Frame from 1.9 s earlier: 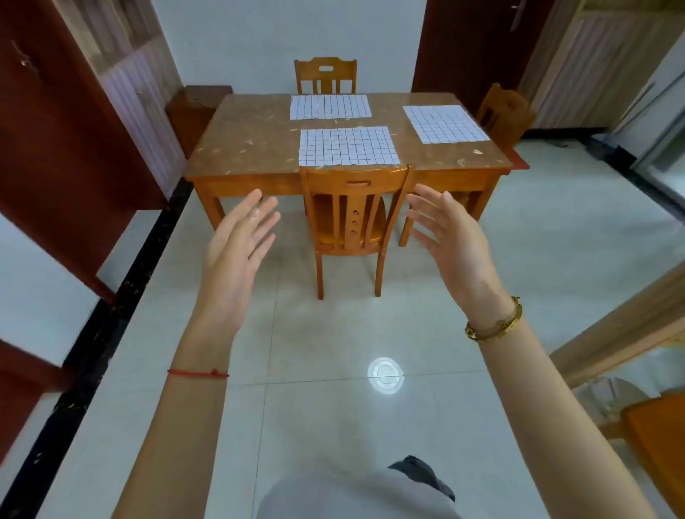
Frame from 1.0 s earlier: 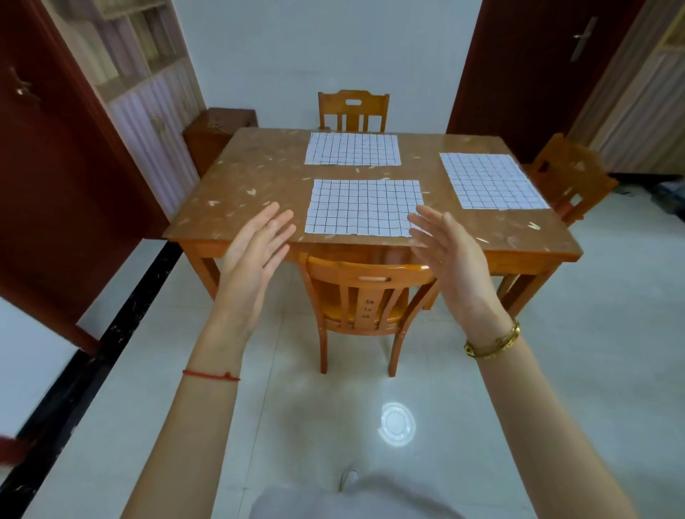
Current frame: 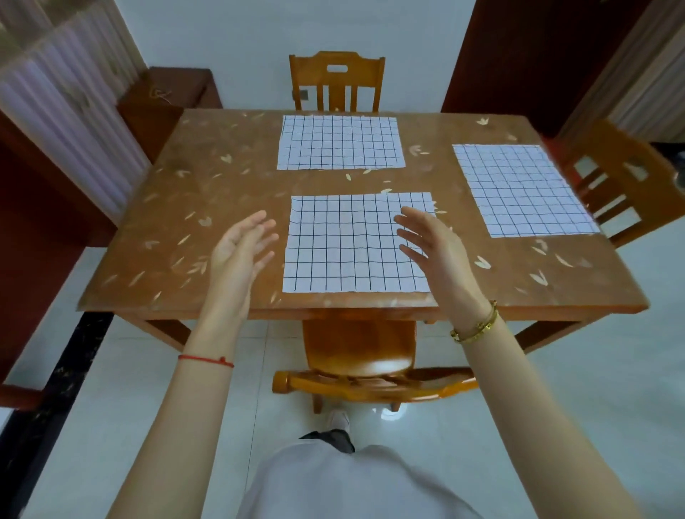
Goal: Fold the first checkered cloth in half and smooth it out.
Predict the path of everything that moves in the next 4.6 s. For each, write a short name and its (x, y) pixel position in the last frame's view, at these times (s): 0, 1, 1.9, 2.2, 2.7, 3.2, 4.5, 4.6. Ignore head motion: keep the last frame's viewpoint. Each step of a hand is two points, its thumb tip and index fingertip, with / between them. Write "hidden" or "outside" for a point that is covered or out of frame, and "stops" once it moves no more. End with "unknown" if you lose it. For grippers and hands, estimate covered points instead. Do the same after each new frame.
white checkered cloth: (363, 241) (363, 241) (365, 241) (361, 244) (360, 248) (361, 250) (341, 202) (345, 188)
left hand: (260, 226)/(265, 214) (300, 279)/(293, 284) (292, 278)/(288, 276) (277, 270)/(278, 269) (275, 272)/(274, 271) (275, 272)/(274, 271) (262, 135)/(269, 135) (264, 114)/(271, 117)
right hand: (421, 213)/(401, 208) (360, 207)/(350, 211) (310, 186)/(310, 193) (300, 192)/(295, 188) (309, 196)/(286, 193) (302, 193)/(292, 190) (410, 100)/(406, 103) (424, 89)/(422, 93)

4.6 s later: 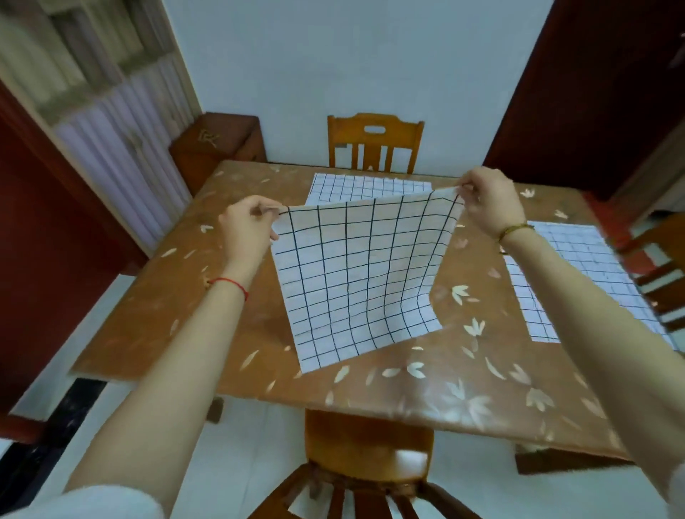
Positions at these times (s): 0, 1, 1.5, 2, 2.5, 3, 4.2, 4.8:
white checkered cloth: (364, 275) (405, 274) (398, 300) (390, 305) (387, 311) (386, 317) (388, 321) (388, 321)
left hand: (274, 208)/(282, 211) (312, 157)/(304, 154) (319, 208)/(321, 204) (321, 232)/(324, 236) (313, 312)/(315, 302) (313, 349)/(320, 338) (320, 358)/(324, 347) (319, 354)/(308, 352)
right hand: (463, 188)/(460, 191) (549, 173)/(549, 174) (501, 207)/(499, 211) (477, 243)/(476, 253) (459, 316)/(462, 313) (458, 360)/(458, 357) (462, 374)/(458, 370) (458, 381)/(463, 378)

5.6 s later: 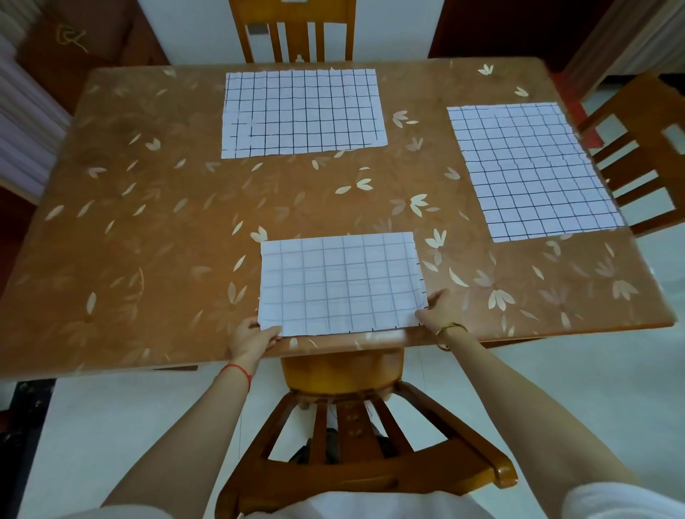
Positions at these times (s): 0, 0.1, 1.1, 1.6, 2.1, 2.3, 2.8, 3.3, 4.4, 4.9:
left hand: (279, 329)/(267, 323) (280, 333)/(270, 328) (278, 276)/(270, 248) (276, 278)/(269, 249) (278, 279)/(269, 250) (278, 279)/(270, 249) (278, 280)/(268, 249) (276, 303)/(253, 297) (277, 303)/(258, 306) (282, 288)/(279, 284)
right hand: (422, 316)/(431, 304) (422, 319)/(432, 305) (300, 261)/(299, 242) (291, 260)/(292, 243) (334, 255)/(337, 237) (370, 252)/(378, 234) (398, 246)/(406, 232) (346, 259)/(342, 245) (342, 267)/(340, 245) (343, 266)/(339, 245)

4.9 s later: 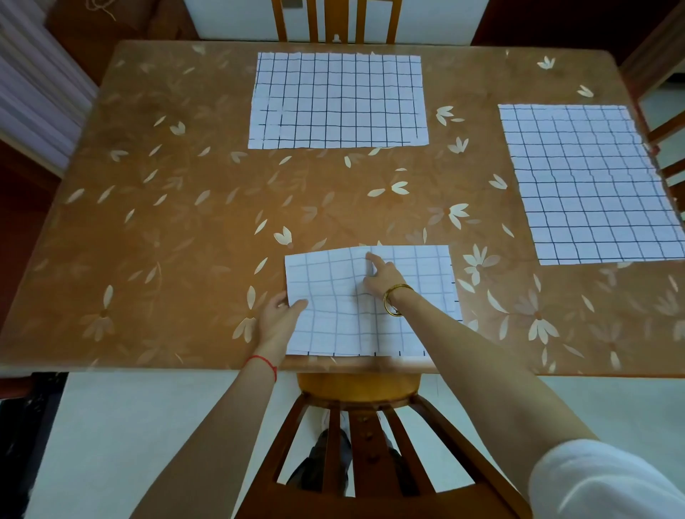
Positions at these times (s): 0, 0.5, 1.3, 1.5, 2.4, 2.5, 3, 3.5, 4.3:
white checkered cloth: (371, 301) (362, 300) (403, 301) (408, 303) (369, 306) (368, 306) (378, 305) (379, 304) (381, 300)
left hand: (306, 300)/(302, 295) (327, 283)/(331, 252) (418, 305)/(404, 271) (373, 303)/(379, 282) (332, 300)/(323, 291) (321, 292)/(308, 282) (337, 270)/(339, 266) (339, 259)/(344, 241) (334, 255)/(333, 253)
right hand: (371, 278)/(368, 254) (355, 267)/(350, 276) (419, 282)/(440, 289) (435, 287)/(451, 288) (391, 284)/(410, 286) (389, 284)/(406, 287) (405, 285)/(419, 286) (405, 285)/(410, 287) (413, 279)/(424, 285)

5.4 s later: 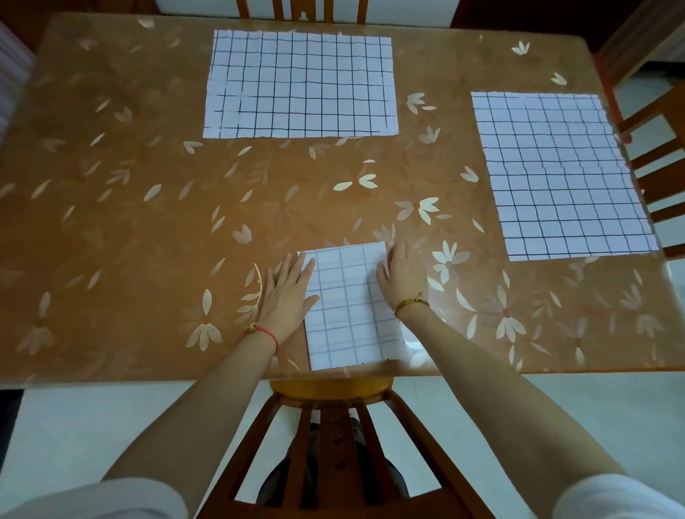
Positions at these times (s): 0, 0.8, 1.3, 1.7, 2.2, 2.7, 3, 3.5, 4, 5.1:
left hand: (315, 293)/(309, 258) (309, 285)/(306, 248) (303, 291)/(299, 259) (296, 326)/(297, 301) (281, 370)/(296, 352) (284, 340)/(294, 332) (290, 285)/(284, 266) (302, 263)/(296, 248) (297, 252)/(300, 241) (292, 302)/(289, 286)
right hand: (385, 264)/(392, 260) (327, 261)/(311, 240) (322, 263)/(302, 244) (321, 265)/(304, 245) (325, 268)/(303, 246) (394, 281)/(397, 281) (392, 272)/(394, 272) (383, 262)/(389, 258) (374, 256)/(389, 246) (374, 271)/(375, 266)

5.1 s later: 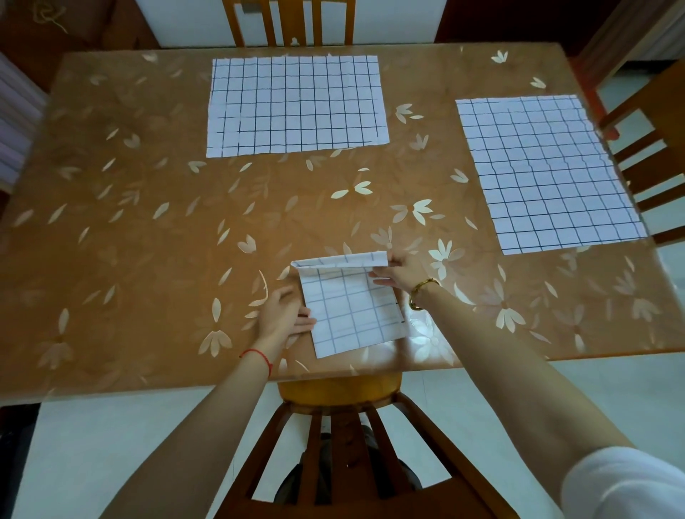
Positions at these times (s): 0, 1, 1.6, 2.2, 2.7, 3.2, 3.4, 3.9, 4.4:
white checkered cloth: (351, 305) (356, 323) (358, 326) (350, 329) (348, 328) (352, 328) stops
left hand: (298, 304)/(294, 290) (315, 313)/(316, 298) (312, 337)/(316, 307) (315, 327)/(318, 300) (317, 340)/(319, 306) (315, 337)/(313, 304) (307, 343)/(310, 311) (297, 375)/(309, 360) (306, 363)/(317, 331)
right hand: (374, 271)/(374, 266) (404, 298)/(397, 297) (399, 314)/(405, 302) (366, 314)/(354, 295) (370, 319)/(364, 298) (365, 313)/(356, 293) (329, 323)/(316, 304) (330, 326)/(315, 306) (342, 360)/(333, 330)

